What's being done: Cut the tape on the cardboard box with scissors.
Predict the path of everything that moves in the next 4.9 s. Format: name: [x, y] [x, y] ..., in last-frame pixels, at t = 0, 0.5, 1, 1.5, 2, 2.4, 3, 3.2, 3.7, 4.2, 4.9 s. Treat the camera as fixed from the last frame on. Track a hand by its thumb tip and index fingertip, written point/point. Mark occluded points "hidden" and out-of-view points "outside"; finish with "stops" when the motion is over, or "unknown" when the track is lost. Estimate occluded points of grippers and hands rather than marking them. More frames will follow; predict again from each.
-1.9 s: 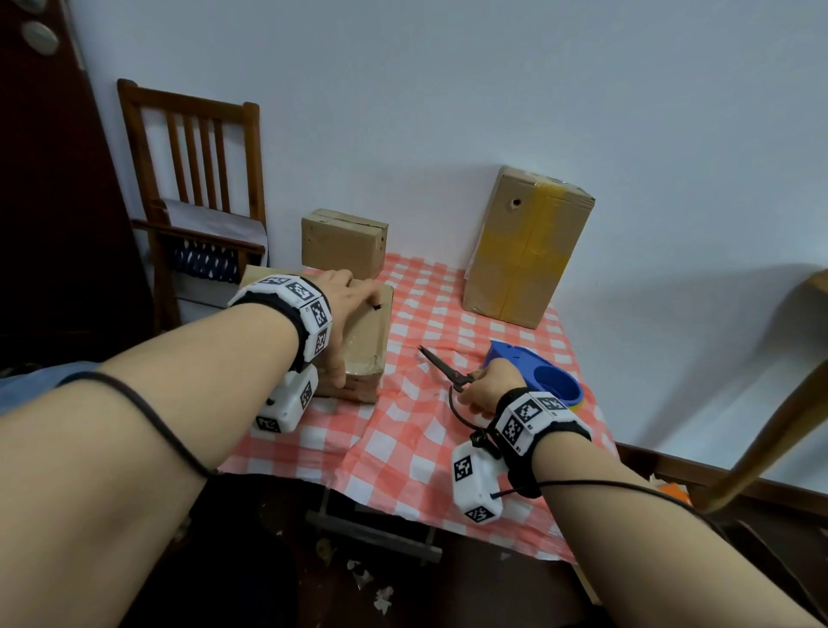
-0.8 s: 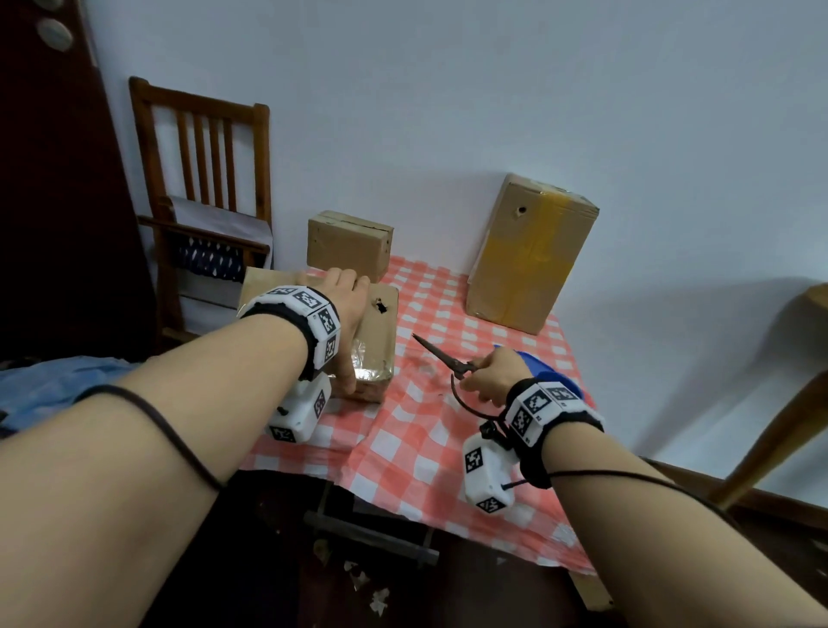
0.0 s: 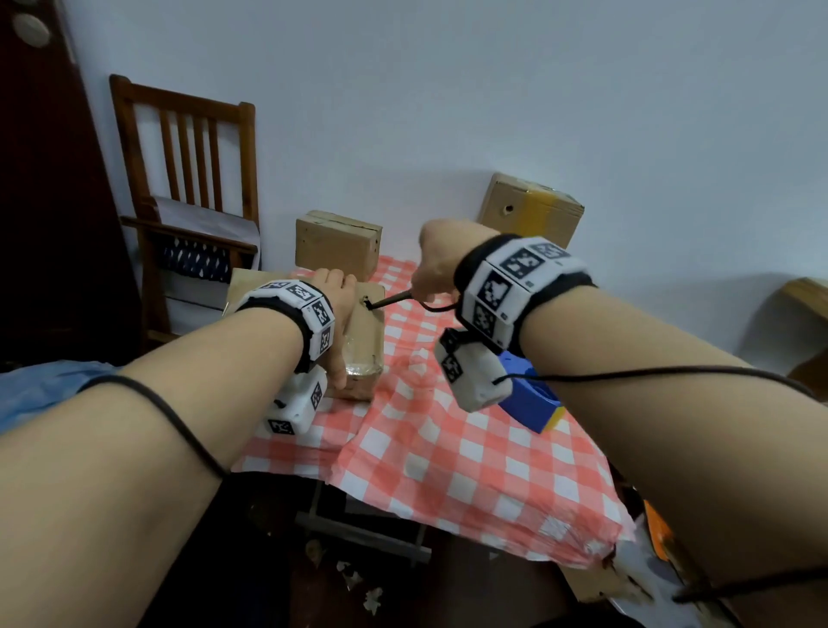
black metal scissors: [411, 294] [414, 331] [416, 343] [414, 339] [415, 345] [418, 349] [440, 343] [445, 333] [446, 299] [481, 302] [484, 335]
medium cardboard box with clear tape: [323, 331] [324, 331] [324, 333] [323, 333] [323, 333] [323, 334] [323, 332] [326, 329] [313, 308] [334, 293] [317, 305]
left hand: [345, 378]/[343, 288] [343, 383]/[344, 283] [349, 380]/[349, 277] [347, 381]/[349, 280] [348, 380]/[346, 280] [350, 380]/[344, 284] [346, 383]/[345, 278] [336, 382]/[352, 273] [337, 326]/[367, 265] [376, 322]/[406, 292] [313, 367]/[363, 262]
right hand: [418, 274]/[433, 274] [415, 341]/[430, 347] [411, 357]/[417, 341] [422, 348]/[425, 332] [423, 354]/[429, 338] [415, 360]/[421, 351] [442, 352]/[442, 346] [450, 337]/[443, 326] [458, 279]/[461, 284] [453, 291]/[464, 294] [473, 352]/[481, 350]

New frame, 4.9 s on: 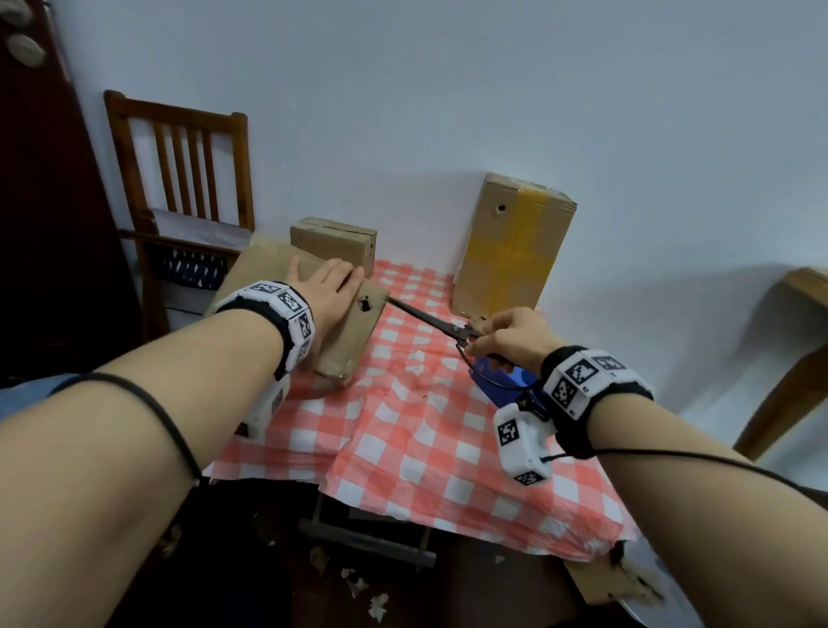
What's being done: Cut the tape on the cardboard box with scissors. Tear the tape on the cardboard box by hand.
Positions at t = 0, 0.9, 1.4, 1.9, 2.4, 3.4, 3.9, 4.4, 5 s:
black metal scissors: [462, 335] [425, 388] [393, 375] stops
medium cardboard box with clear tape: [308, 311] [307, 327] [305, 328] stops
left hand: [305, 373]/[354, 267] [327, 393]/[344, 272] [323, 390]/[342, 270] [329, 390]/[341, 270] [327, 389]/[343, 271] stops
right hand: [466, 353]/[474, 351] [436, 390]/[443, 392] [374, 318]/[357, 302] [358, 323]/[366, 319] [353, 305]/[355, 316] [360, 302]/[368, 283] [363, 309]/[356, 308] [353, 298]/[360, 299] [357, 314]/[355, 307]

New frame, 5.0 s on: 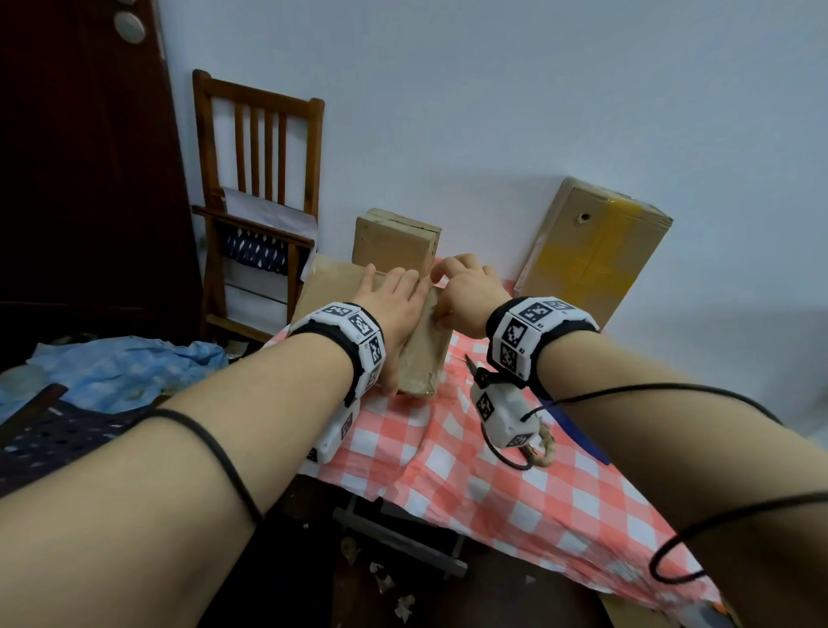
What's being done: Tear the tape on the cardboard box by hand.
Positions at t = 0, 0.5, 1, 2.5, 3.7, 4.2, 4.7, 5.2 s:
right hand: [432, 318]/[429, 310] [427, 320]/[432, 316] [435, 323]/[435, 307] [444, 314]/[448, 302] [436, 301]/[437, 305] [439, 308]/[431, 310] [439, 313]/[442, 320] [443, 304]/[446, 316]

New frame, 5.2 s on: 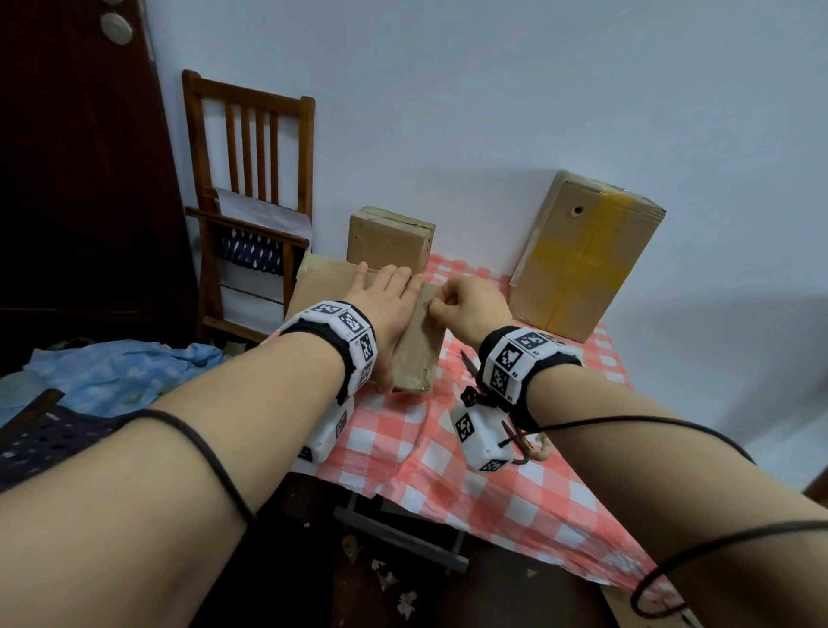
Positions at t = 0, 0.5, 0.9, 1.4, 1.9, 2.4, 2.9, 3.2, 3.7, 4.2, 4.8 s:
medium cardboard box with clear tape: [367, 322] [369, 323] [367, 323] [368, 322] [367, 323] [371, 322] [366, 312] [377, 330] [419, 384] stops
left hand: [391, 389]/[416, 267] [429, 300]/[423, 274] [433, 294]/[421, 273] [429, 290]/[423, 274] [433, 308]/[422, 277] [427, 343]/[422, 273] [404, 384]/[430, 261] [430, 384]/[431, 261] [456, 427]/[454, 336] [460, 430]/[468, 331] [467, 435]/[467, 332]
right hand: [437, 301]/[440, 312] [444, 305]/[441, 293] [436, 307]/[439, 302] [441, 304]/[443, 303] [432, 317]/[439, 298] [452, 321]/[442, 298] [481, 364]/[455, 332] [475, 443]/[432, 446] [526, 410]/[507, 407] [477, 375]/[479, 363] [512, 373]/[502, 376]

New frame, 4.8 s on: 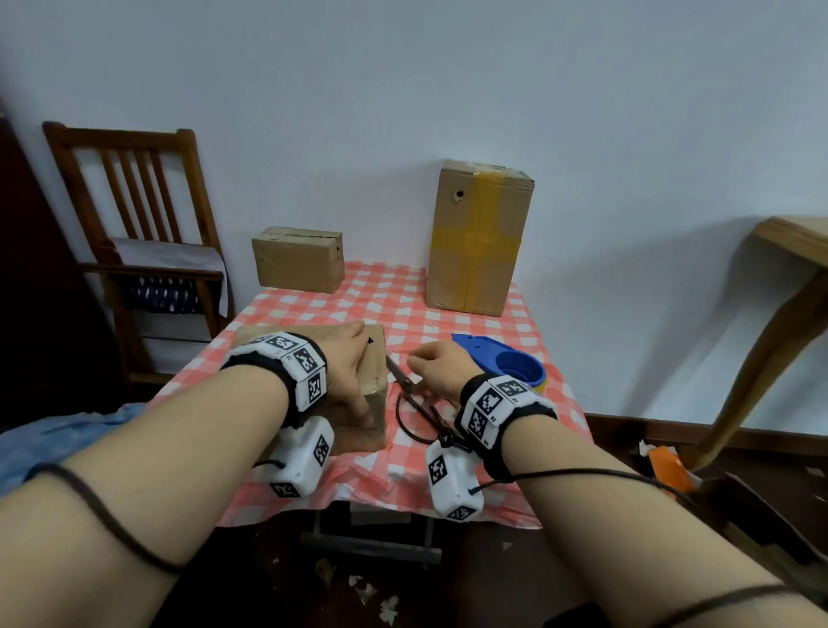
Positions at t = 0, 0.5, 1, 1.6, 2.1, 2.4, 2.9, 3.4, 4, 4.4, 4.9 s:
medium cardboard box with clear tape: [321, 388] [323, 386] [304, 356] [314, 357] [312, 355] [303, 332] [289, 338] [291, 320] [289, 328] [273, 335] [280, 335]
left hand: [370, 428]/[365, 329] [340, 420]/[337, 312] [339, 410]/[326, 283] [267, 311]/[257, 296] [245, 310]/[220, 310] [220, 295]/[205, 280] [205, 308]/[178, 292] [191, 363]/[154, 295] [210, 365]/[214, 366] [214, 273]/[148, 252] [208, 294]/[154, 279]
right hand: [410, 358]/[406, 363] [376, 344]/[392, 330] [349, 373]/[363, 287] [346, 344]/[355, 296] [322, 334]/[353, 286] [327, 316]/[351, 286] [329, 328]/[332, 325] [322, 325]/[347, 270] [271, 260]/[249, 247] [264, 265]/[254, 240] [288, 287]/[264, 261]

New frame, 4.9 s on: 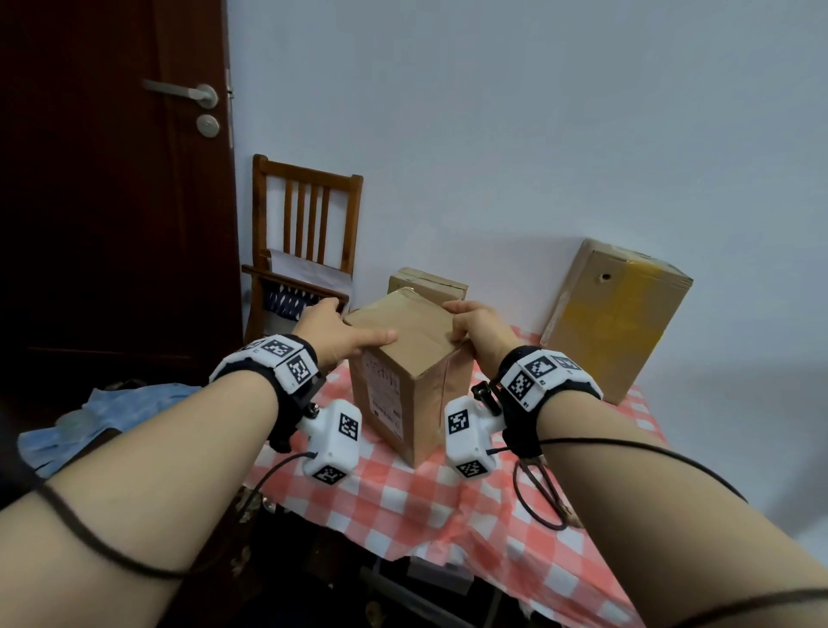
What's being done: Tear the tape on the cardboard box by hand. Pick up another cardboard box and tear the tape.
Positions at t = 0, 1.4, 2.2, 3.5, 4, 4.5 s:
medium cardboard box with clear tape: [411, 373] [357, 387] [459, 338] [502, 392] stops
small cardboard box: [428, 289] [428, 289] [428, 289] [415, 296] [411, 295] [395, 289]
left hand: [397, 333]/[344, 306] [290, 441]/[290, 309] [399, 366]/[409, 307] unknown
right hand: [455, 339]/[438, 312] [410, 424]/[408, 370] [484, 340]/[509, 321] [434, 305]/[442, 294] [437, 300]/[440, 298] [411, 316]/[430, 288]

